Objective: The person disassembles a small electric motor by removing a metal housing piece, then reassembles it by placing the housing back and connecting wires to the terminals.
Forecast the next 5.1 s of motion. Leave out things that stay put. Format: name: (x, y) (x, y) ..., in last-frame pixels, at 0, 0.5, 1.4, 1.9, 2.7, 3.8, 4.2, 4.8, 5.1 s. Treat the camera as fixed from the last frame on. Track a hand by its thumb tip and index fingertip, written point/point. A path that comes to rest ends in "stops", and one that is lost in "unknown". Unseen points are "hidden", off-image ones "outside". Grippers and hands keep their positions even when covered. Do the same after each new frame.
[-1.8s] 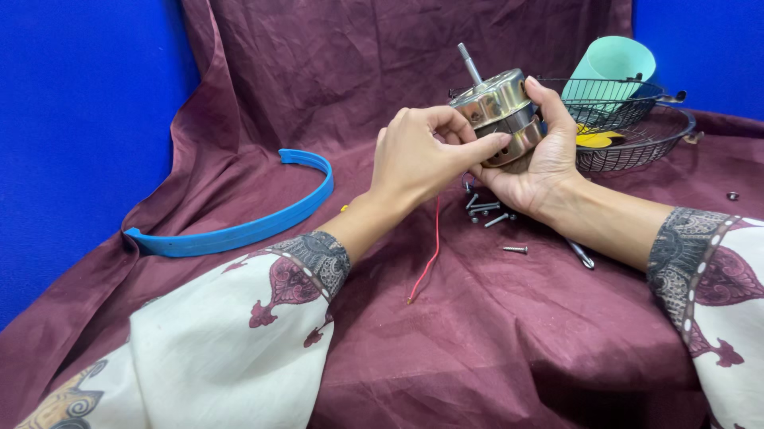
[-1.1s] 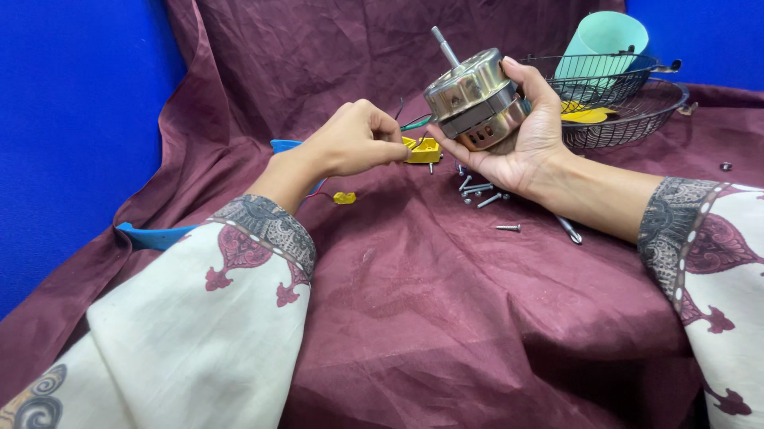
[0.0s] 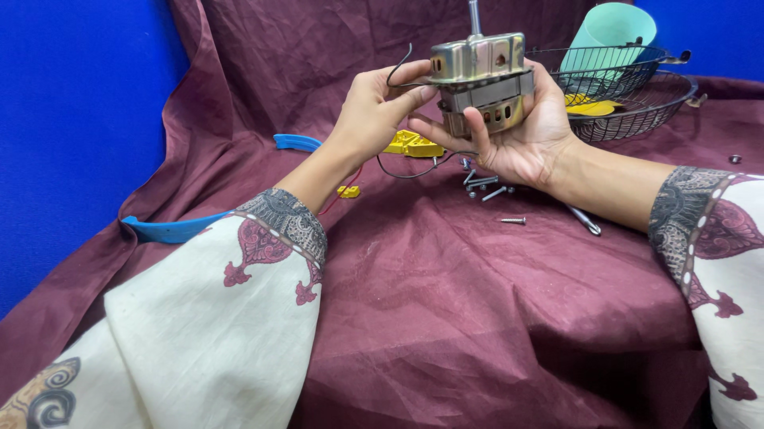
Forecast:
electric motor body with wires: (486, 98) (486, 97) (480, 98) (470, 110) (471, 108) (444, 83) (448, 84) (450, 105) (450, 92)
metal motor housing cover: (479, 60) (482, 54) (470, 62) (450, 80) (439, 103) (400, 80) (406, 79) (414, 89) (410, 72)
left hand: (428, 91)/(437, 65) (429, 91)/(438, 76) (420, 109)/(423, 87) (455, 91)/(438, 92) (438, 79)/(440, 82) (437, 121)/(458, 96) (432, 94)/(440, 85) (436, 83)/(451, 104) (432, 72)/(440, 82)
right hand: (518, 51)/(440, 81) (522, 43)/(426, 91) (524, 35)/(437, 90) (490, 46)/(449, 84) (492, 51)/(444, 84) (437, 138)/(450, 41) (446, 109)/(449, 57) (457, 56)/(428, 88) (458, 46)/(430, 70)

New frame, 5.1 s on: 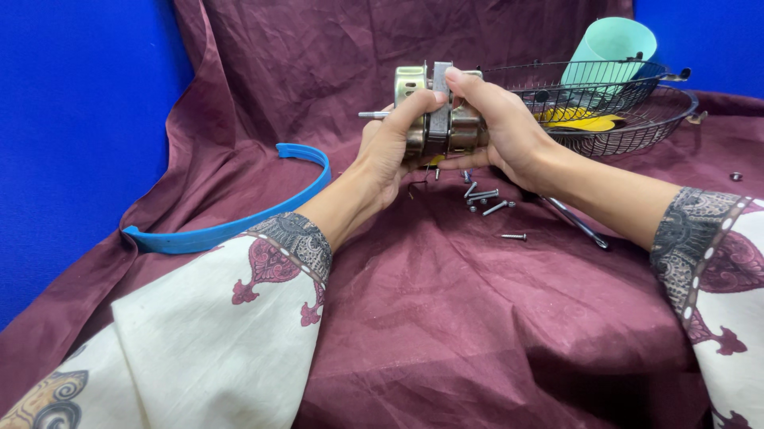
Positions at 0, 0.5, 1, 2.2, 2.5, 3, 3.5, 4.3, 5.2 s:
electric motor body with wires: (450, 116) (464, 118) (480, 122) (483, 119) (483, 120) (472, 132) (472, 137) (455, 134) (462, 137)
metal motor housing cover: (412, 95) (421, 99) (435, 116) (444, 112) (449, 115) (439, 130) (440, 135) (423, 134) (432, 138)
left hand: (432, 96)/(441, 104) (448, 150)/(426, 56) (455, 182)/(440, 72) (442, 83)/(441, 54) (453, 92)/(425, 83) (460, 122)/(469, 123) (465, 115)/(476, 124) (442, 114)/(451, 117) (452, 107)/(470, 125)
right hand: (458, 73)/(432, 93) (471, 63)/(425, 122) (502, 58)/(430, 99) (495, 65)/(451, 90) (496, 66)/(458, 89) (478, 77)/(448, 111) (476, 78)/(446, 114) (467, 105)/(460, 104) (469, 86)/(434, 136)

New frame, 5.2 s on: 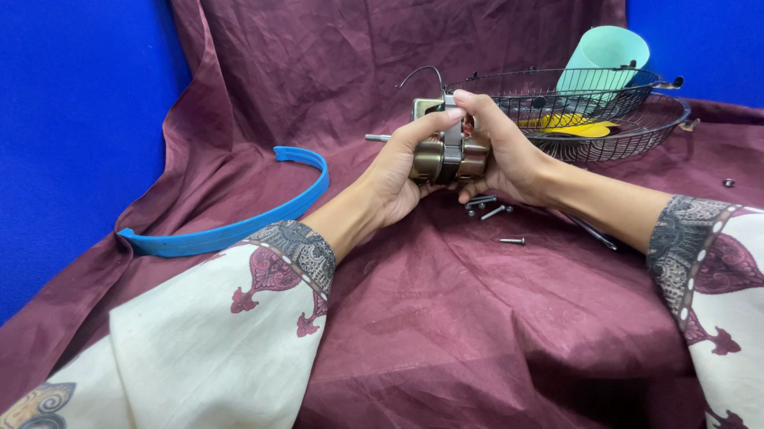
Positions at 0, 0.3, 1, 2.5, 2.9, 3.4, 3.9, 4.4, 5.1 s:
electric motor body with wires: (457, 142) (462, 135) (471, 124) (474, 124) (478, 121) (473, 115) (472, 119) (489, 109) (467, 129)
metal motor housing cover: (427, 143) (427, 134) (437, 125) (440, 125) (445, 122) (432, 118) (416, 120) (397, 167) (408, 193)
left hand: (447, 113)/(465, 130) (420, 93)/(461, 117) (432, 99)/(444, 108) (427, 107)/(444, 109) (434, 113)/(453, 97) (423, 158)/(433, 79) (403, 101)/(431, 111) (418, 156)/(396, 142) (466, 124)/(462, 136)
right hand: (463, 92)/(429, 141) (453, 116)/(440, 119) (465, 109)/(472, 83) (468, 113)/(481, 85) (472, 121)/(485, 86) (456, 153)/(491, 71) (457, 134)/(498, 65) (523, 66)/(463, 77) (478, 78)/(459, 96)

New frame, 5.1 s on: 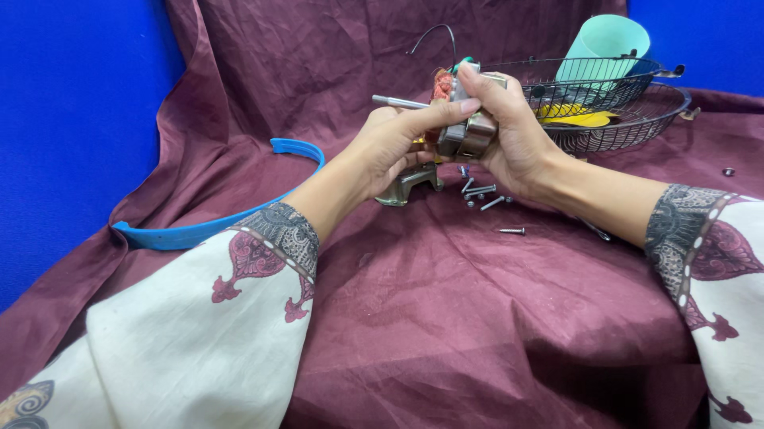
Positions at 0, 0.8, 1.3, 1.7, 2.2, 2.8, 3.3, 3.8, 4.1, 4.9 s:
electric motor body with wires: (464, 117) (462, 96) (467, 110) (469, 113) (476, 122) (480, 120) (472, 123) (474, 124) (467, 129) (466, 127)
metal motor housing cover: (406, 182) (406, 182) (406, 182) (406, 182) (406, 182) (356, 91) (398, 109) (398, 102) (427, 121) (433, 122)
left hand: (463, 111)/(460, 125) (444, 131)/(425, 45) (453, 163)/(444, 64) (461, 171)/(450, 70) (445, 173)/(413, 74) (342, 45)/(370, 91) (384, 61)/(415, 105) (377, 54)/(413, 83) (421, 76)/(441, 100) (434, 74)/(456, 94)
right hand: (476, 63)/(456, 83) (512, 21)/(429, 70) (499, 37)/(431, 81) (492, 45)/(437, 91) (482, 68)/(451, 87) (498, 72)/(463, 89) (480, 83)/(459, 93) (481, 82)/(459, 90) (472, 89)/(454, 94) (475, 91)/(457, 93)

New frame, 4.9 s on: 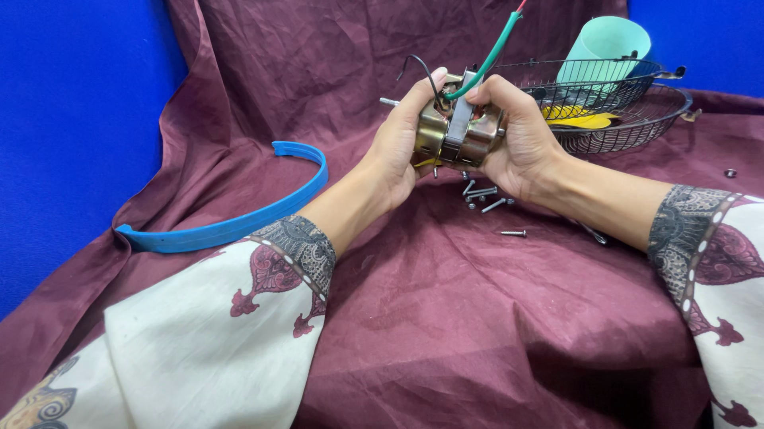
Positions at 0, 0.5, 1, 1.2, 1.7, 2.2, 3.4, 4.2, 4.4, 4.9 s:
electric motor body with wires: (467, 129) (462, 129) (467, 131) (463, 132) (476, 114) (481, 109) (386, 134) (393, 128) stops
metal motor housing cover: (433, 124) (432, 124) (433, 128) (431, 132) (437, 112) (445, 110) (406, 140) (415, 141) stops
silver bolt: (468, 187) (468, 187) (468, 187) (468, 187) (468, 187) (468, 187) (466, 160) (415, 118) (415, 113) (409, 113)
left hand: (435, 76)/(457, 96) (430, 76)/(454, 96) (439, 92)/(451, 110) (442, 93)/(452, 116) (417, 81)/(469, 94) (442, 98)/(463, 105) (421, 158)/(355, 117) (427, 171)/(372, 108) stops
right hand: (476, 92)/(458, 94) (469, 94)/(457, 94) (472, 97)/(453, 99) (468, 98)/(451, 103) (536, 45)/(448, 69) (526, 43)/(467, 63) (478, 164)/(475, 159) (428, 118)/(426, 106) (431, 110)/(430, 100) (421, 112)/(419, 101)

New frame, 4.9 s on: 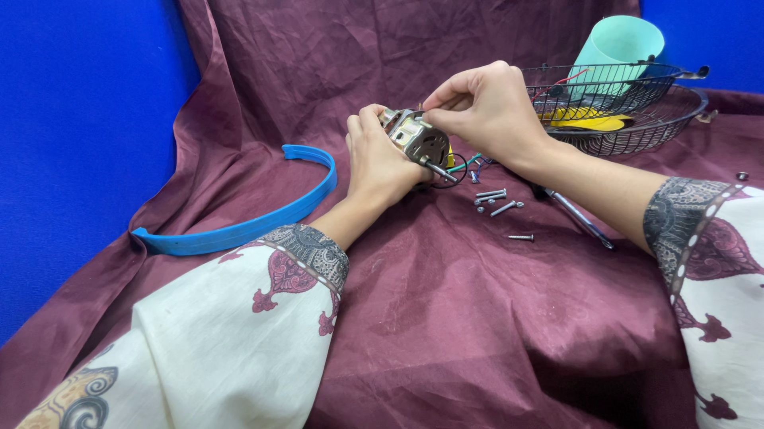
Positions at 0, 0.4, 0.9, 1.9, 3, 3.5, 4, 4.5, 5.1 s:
electric motor body with wires: (402, 129) (404, 132) (404, 136) (410, 153) (431, 142) stops
metal motor housing cover: (424, 143) (423, 146) (417, 152) (398, 158) (402, 132) stops
small metal nut: (477, 201) (477, 201) (477, 201) (477, 201) (477, 204) (454, 118) (438, 111) stops
left hand: (433, 171)/(382, 110) (427, 176)/(385, 113) (421, 183)/(399, 110) (417, 142)/(395, 118) (418, 138)/(406, 117) (421, 136)/(407, 117) (452, 155)/(405, 114) (451, 157)/(405, 117) (453, 157)/(408, 120)
right hand: (429, 113)/(427, 102) (423, 115)/(426, 103) (419, 126)/(408, 107) (422, 118)/(436, 115) (479, 209)/(470, 205) (464, 118)/(458, 109) (446, 110)/(448, 92) (446, 112)/(445, 98) (446, 113)/(444, 106)

